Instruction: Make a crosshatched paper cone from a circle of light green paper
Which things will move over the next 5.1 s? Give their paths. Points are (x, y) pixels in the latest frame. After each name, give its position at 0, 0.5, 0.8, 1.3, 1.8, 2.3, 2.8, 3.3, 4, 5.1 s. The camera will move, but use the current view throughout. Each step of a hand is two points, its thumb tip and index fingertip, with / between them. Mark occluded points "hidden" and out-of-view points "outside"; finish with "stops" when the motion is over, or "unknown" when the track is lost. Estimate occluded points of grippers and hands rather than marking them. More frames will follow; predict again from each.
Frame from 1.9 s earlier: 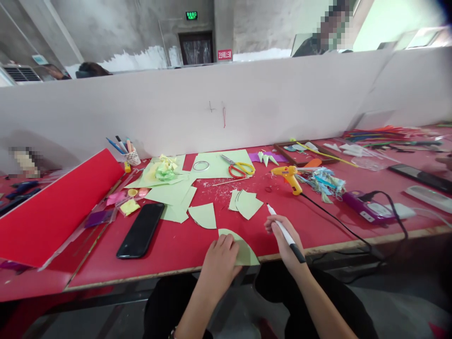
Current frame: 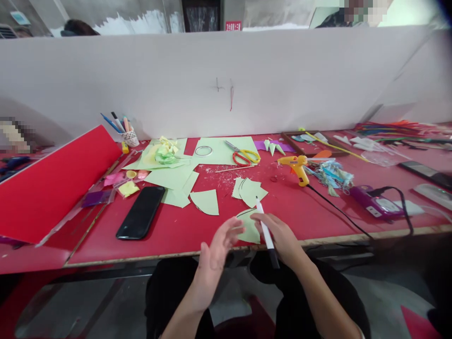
white marker with black cap: (267, 234) (292, 216) (280, 210) (258, 196) (263, 201) (261, 203) (262, 203) (262, 203) (290, 202) (263, 201)
light green paper sector: (247, 227) (254, 216) (255, 217) (256, 217) (251, 219) (250, 218) (250, 218) (249, 218) (253, 215) (252, 219)
light green paper sector: (253, 193) (253, 193) (253, 193) (255, 179) stops
left hand: (198, 232)/(233, 214) (273, 262)/(263, 227) (272, 260)/(265, 225) (265, 259)/(263, 227) (265, 255)/(260, 227) (258, 241)/(257, 227) (257, 241)/(257, 226) (256, 242)/(256, 226) (252, 243)/(261, 224) (258, 244)/(258, 231)
right hand: (259, 223)/(252, 218) (273, 206)/(266, 202) (258, 203)/(252, 203) (248, 192)/(242, 188) (244, 201)/(249, 207) (242, 203)/(249, 211) (243, 203)/(250, 211) (243, 203)/(250, 212) (269, 199)/(275, 209) (245, 199)/(253, 207)

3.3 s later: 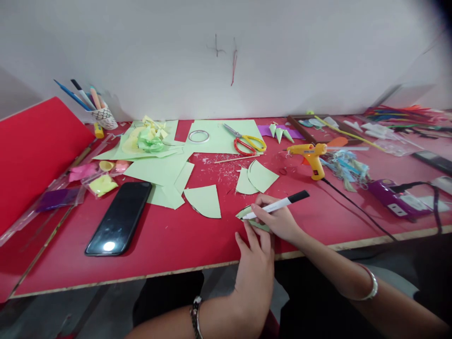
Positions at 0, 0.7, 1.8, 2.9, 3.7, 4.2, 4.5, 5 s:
white marker with black cap: (275, 205) (310, 203) (278, 203) (275, 200) (303, 199) (324, 203) (332, 205) (290, 212)
right hand: (251, 205)/(260, 215) (282, 199)/(290, 211) (255, 200)/(265, 210) (254, 197)/(264, 207) (282, 193)/(291, 206) (297, 196)/(305, 209) (305, 197)/(313, 210) (265, 207)/(268, 213)

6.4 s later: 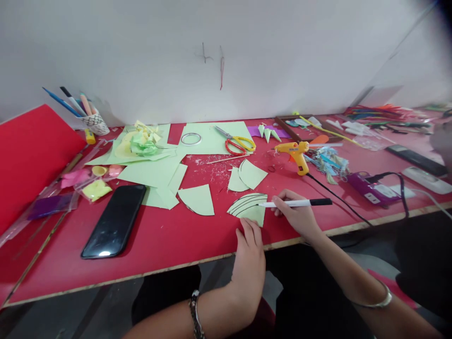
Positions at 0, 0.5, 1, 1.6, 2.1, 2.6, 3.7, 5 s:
white marker with black cap: (295, 203) (312, 203) (276, 210) (282, 208) (302, 208) (313, 208) (282, 208) (304, 206)
left hand: (253, 247)/(255, 224) (254, 249)/(255, 227) (260, 250)/(260, 226) (260, 248)/(259, 227) (259, 247)/(260, 226) (260, 244)/(250, 217) (235, 225)/(237, 212) (234, 224)/(237, 213)
right hand: (272, 197)/(276, 206) (286, 194)/(290, 205) (255, 206)/(261, 216) (260, 203)/(266, 212) (278, 201)/(283, 211) (291, 198)/(292, 207) (260, 206)/(262, 212) (279, 197)/(281, 207)

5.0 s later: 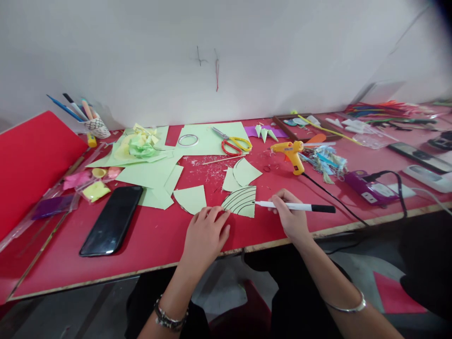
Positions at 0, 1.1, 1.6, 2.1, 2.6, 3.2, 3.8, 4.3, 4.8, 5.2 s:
white marker with black cap: (295, 206) (291, 205) (285, 208) (289, 205) (294, 206) (262, 209) (255, 208) (260, 209) (276, 215) (288, 221)
right hand: (271, 197)/(272, 207) (270, 197)/(275, 209) (263, 203)/(267, 214) (270, 198)/(273, 210) (274, 194)/(270, 198) (243, 200)/(239, 203) (238, 202)/(234, 207) (244, 202)/(239, 207) (259, 207)/(253, 214) (268, 212)/(264, 220)

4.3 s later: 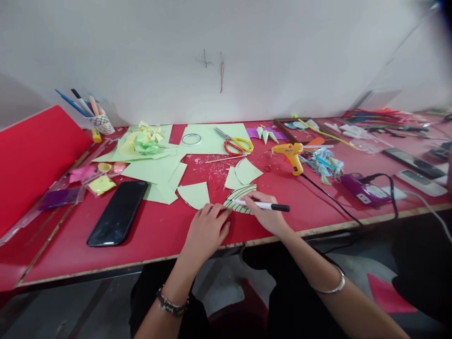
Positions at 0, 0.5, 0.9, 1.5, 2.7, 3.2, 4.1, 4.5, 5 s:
white marker with black cap: (261, 205) (276, 211) (287, 217) (302, 215) (263, 199) (276, 208) (295, 221) (278, 197) (270, 193)
right hand: (246, 198)/(241, 203) (260, 204)/(254, 210) (269, 208)/(264, 216) (282, 203)/(275, 211) (249, 193)/(247, 199) (260, 200)/(258, 206) (276, 211)/(275, 219) (264, 189)/(260, 191) (256, 187)/(254, 191)

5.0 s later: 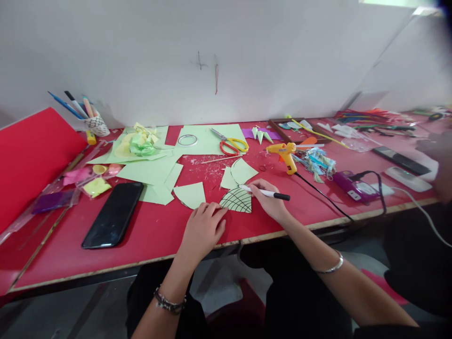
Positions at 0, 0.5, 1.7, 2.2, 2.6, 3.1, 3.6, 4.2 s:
white marker with black cap: (264, 192) (265, 194) (271, 200) (282, 210) (288, 211) (280, 195) (281, 197) (281, 202)
left hand: (223, 219)/(228, 210) (224, 219)/(227, 209) (244, 216)/(241, 199) (241, 215)/(241, 199) stops
right hand: (251, 186)/(249, 190) (252, 188)/(251, 193) (258, 192)/(255, 198) (265, 202)/(263, 207) (271, 206)/(269, 214) (266, 188)/(264, 193) (267, 191)/(265, 196) (268, 197)/(266, 208)

